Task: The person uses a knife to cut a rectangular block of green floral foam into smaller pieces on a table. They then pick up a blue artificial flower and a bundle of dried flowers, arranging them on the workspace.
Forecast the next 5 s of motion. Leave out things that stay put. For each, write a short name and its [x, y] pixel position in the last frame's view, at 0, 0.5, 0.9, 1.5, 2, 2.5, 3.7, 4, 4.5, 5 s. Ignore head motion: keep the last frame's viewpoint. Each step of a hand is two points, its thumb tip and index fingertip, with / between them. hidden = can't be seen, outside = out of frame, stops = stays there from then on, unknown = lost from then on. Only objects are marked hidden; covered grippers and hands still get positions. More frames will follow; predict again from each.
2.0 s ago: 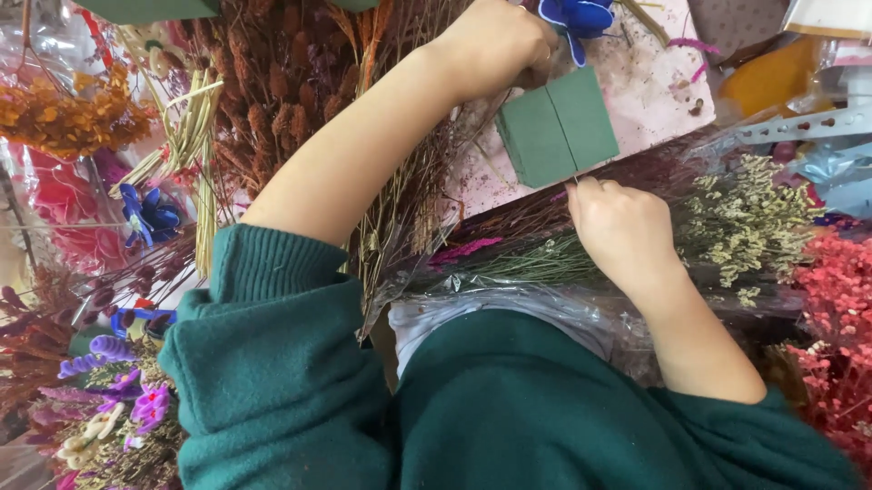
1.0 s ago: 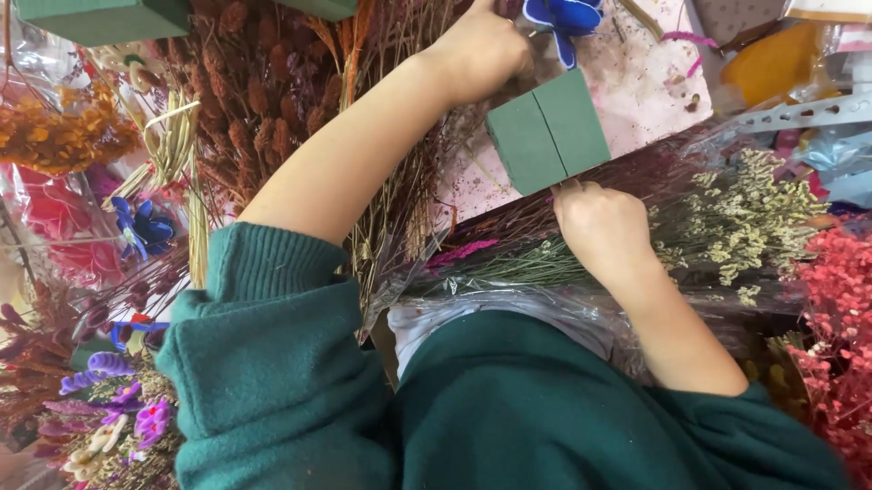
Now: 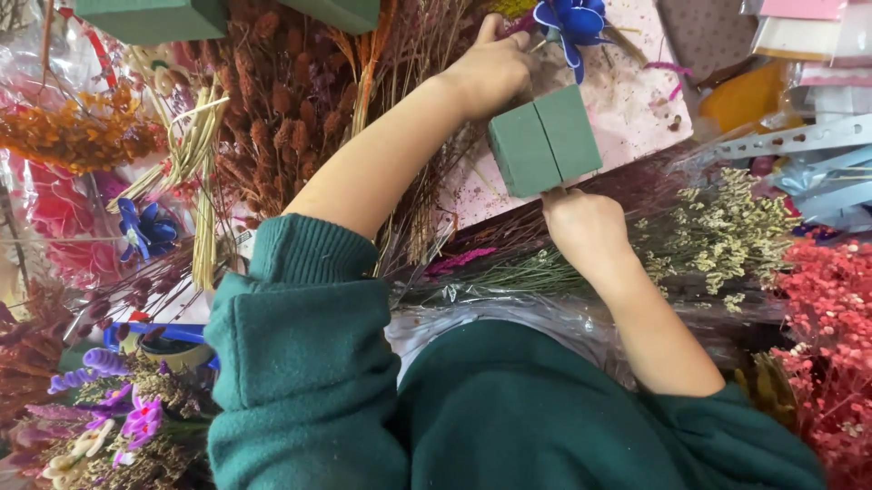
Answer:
green floral foam block: [567, 132] [567, 132] [579, 144] [579, 145] [576, 146] [571, 146] [519, 177] stops
smaller green floral foam piece: [523, 150] [523, 150] [497, 133] [496, 129] [495, 123] [486, 118] [508, 154] stops
knife: [563, 188] [563, 185] hidden hidden hidden [568, 238] [586, 138] stops
large blue artificial flower with white edges: [570, 22] [570, 22] [570, 22] [570, 22] [570, 22] [570, 22] [570, 22] [556, 30] [549, 193] [568, 238]
left hand: [517, 101]/[511, 106] [522, 79]/[561, 88] [598, 219]/[607, 116] [572, 176]/[595, 122] [585, 182]/[598, 119] [582, 173]/[590, 120] [565, 220]/[550, 120] [437, 254]/[387, 175] [479, 278]/[429, 213] [514, 267]/[525, 249]
right hand: [561, 205]/[553, 203] [571, 209]/[561, 213] [565, 201]/[561, 219] [569, 214]/[569, 224] [556, 188]/[559, 194] [584, 275]/[600, 294] [569, 92]/[618, 35] [563, 51]/[589, 0] [588, 227]/[674, 176] [542, 285]/[572, 214]

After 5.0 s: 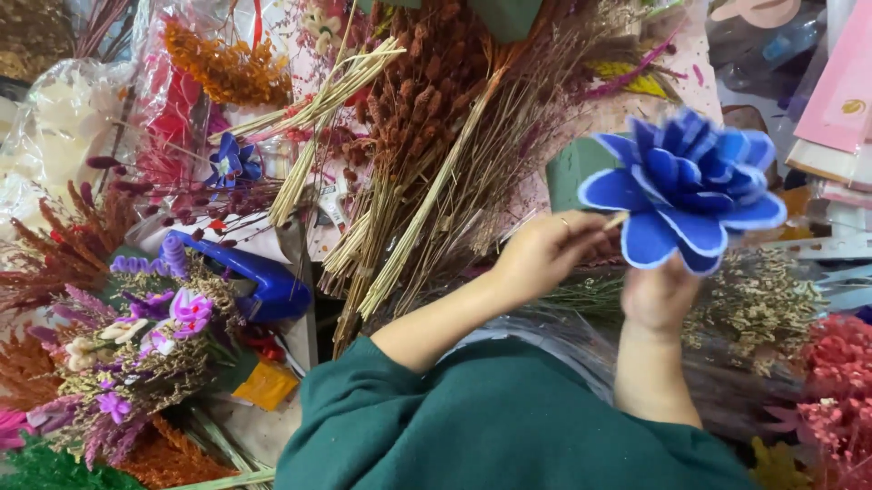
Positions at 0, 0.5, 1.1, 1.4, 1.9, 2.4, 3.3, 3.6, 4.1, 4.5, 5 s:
green floral foam block: [589, 158] [621, 161] [641, 156] [663, 116] [635, 121] [657, 103] stops
smaller green floral foam piece: [564, 182] [582, 196] [591, 192] [583, 197] [584, 202] [596, 200] [584, 203] [576, 204] [566, 208] [562, 209] [557, 209]
large blue artificial flower with white edges: [685, 188] [716, 164] [715, 168] [774, 80] [706, 67] [868, 114] [711, 155] [686, 155] [660, 173] [649, 177] [644, 184]
left hand: [602, 238]/[614, 226] [594, 206]/[578, 164] [587, 243]/[580, 177] [560, 234]/[569, 179] [583, 231]/[580, 184] [594, 227]/[596, 181] [595, 230]/[593, 179] [600, 230]/[592, 181] [591, 229]/[586, 187] [590, 226]/[586, 188] [592, 229]/[595, 183]
right hand: [651, 227]/[687, 175] [620, 200]/[653, 208] [630, 177]/[691, 165] [685, 119]/[700, 115] [654, 129]/[682, 139] [785, 123]/[798, 111] [689, 147]/[700, 122] [677, 151]/[680, 135] [657, 171]/[652, 165] [647, 176]/[639, 177] [636, 181]/[642, 175]

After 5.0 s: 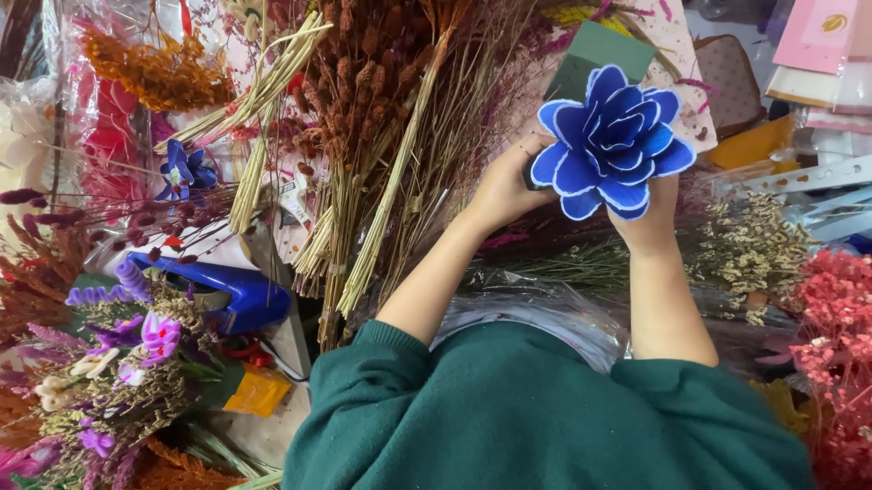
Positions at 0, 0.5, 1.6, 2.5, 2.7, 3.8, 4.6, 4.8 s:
smaller green floral foam piece: [533, 176] [531, 167] [533, 171] [558, 177] [589, 153] [575, 129] stops
large blue artificial flower with white edges: [613, 142] [602, 148] [607, 145] [645, 133] [705, 106] [657, 82] stops
left hand: [566, 195]/[563, 146] [567, 192]/[561, 132] [568, 193]/[562, 131] [587, 211]/[579, 136] [577, 196]/[560, 111] [540, 162]/[540, 156] [539, 167]/[541, 165] [539, 169]/[540, 166]
right hand: [603, 140]/[607, 134] [597, 146]/[609, 131] [579, 149]/[614, 119] [632, 148]/[672, 125] [649, 130]/[692, 106] [628, 89]/[634, 74] stops

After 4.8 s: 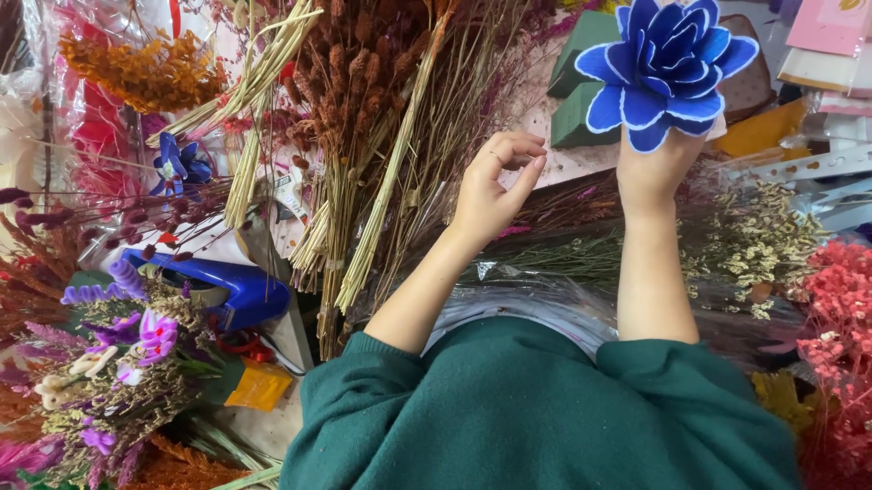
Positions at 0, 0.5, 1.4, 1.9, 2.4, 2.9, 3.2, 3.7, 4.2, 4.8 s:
smaller green floral foam piece: [575, 118] [582, 135] stops
bundle of cream dried flowers with green stems: [708, 248] [708, 248] [708, 248] [708, 248] [708, 248] [697, 216] [709, 219] [703, 210] [710, 205] [714, 200]
left hand: [540, 162]/[542, 159] [542, 163]/[546, 157] [493, 252]/[520, 201] [514, 236]/[564, 208] [616, 309]/[611, 296] [571, 277]/[578, 248] [587, 248]/[587, 242] [579, 258]/[592, 230] [582, 234]/[580, 225] [582, 234]/[579, 228]
right hand: [636, 78]/[647, 63] [654, 113]/[674, 100] [522, 291]/[509, 228] [526, 304]/[525, 265] [765, 283]/[734, 263] [635, 267]/[628, 260] [618, 269]/[623, 261] [603, 263]/[611, 238] [632, 254]/[638, 243] [632, 237]/[654, 210]

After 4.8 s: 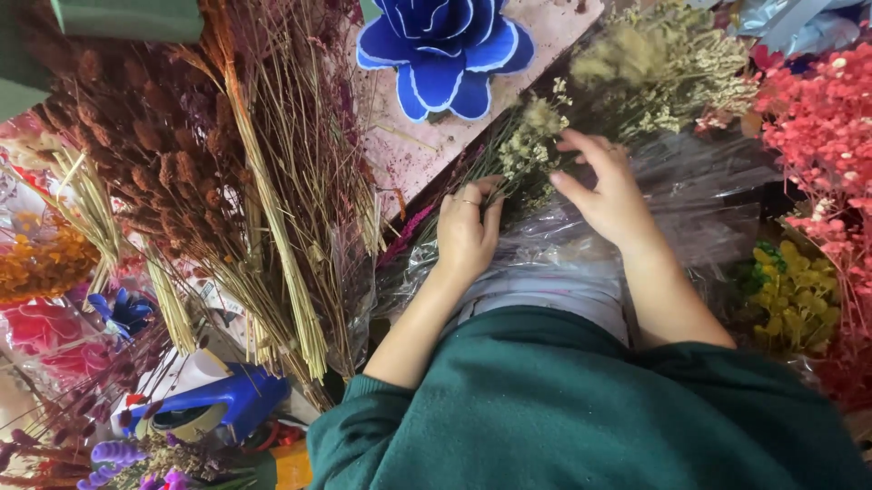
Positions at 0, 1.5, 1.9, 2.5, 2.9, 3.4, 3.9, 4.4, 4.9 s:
left hand: [501, 199]/[494, 195] [494, 198]/[491, 193] [497, 199]/[494, 194] [508, 200]/[503, 194] [514, 201]/[505, 178] [495, 193]/[506, 179] [499, 196]/[513, 188] [498, 192]/[509, 182] [497, 190]/[509, 178]
right hand: [554, 175]/[562, 136] [547, 178]/[547, 177] [551, 178]/[555, 185] [553, 167]/[558, 163] [668, 135]/[674, 140] [557, 202]/[558, 179] [557, 221]/[552, 176] [614, 177]/[619, 146] [508, 243]/[509, 235]

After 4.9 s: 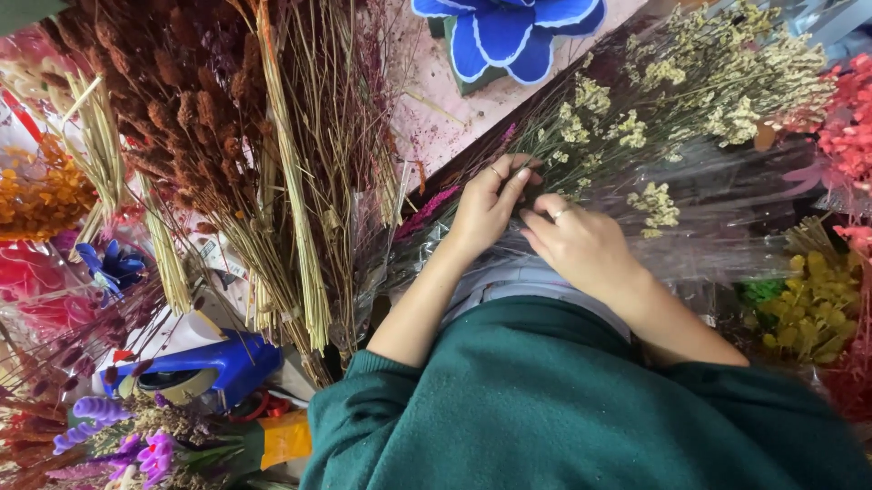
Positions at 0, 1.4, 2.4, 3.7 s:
left hand: [527, 172]/[539, 160] [526, 173]/[535, 163] [511, 165]/[527, 163] [499, 165]/[519, 162]
right hand: [529, 229]/[530, 221] [532, 229]/[538, 242] [530, 205]/[535, 208] [550, 178]/[557, 155]

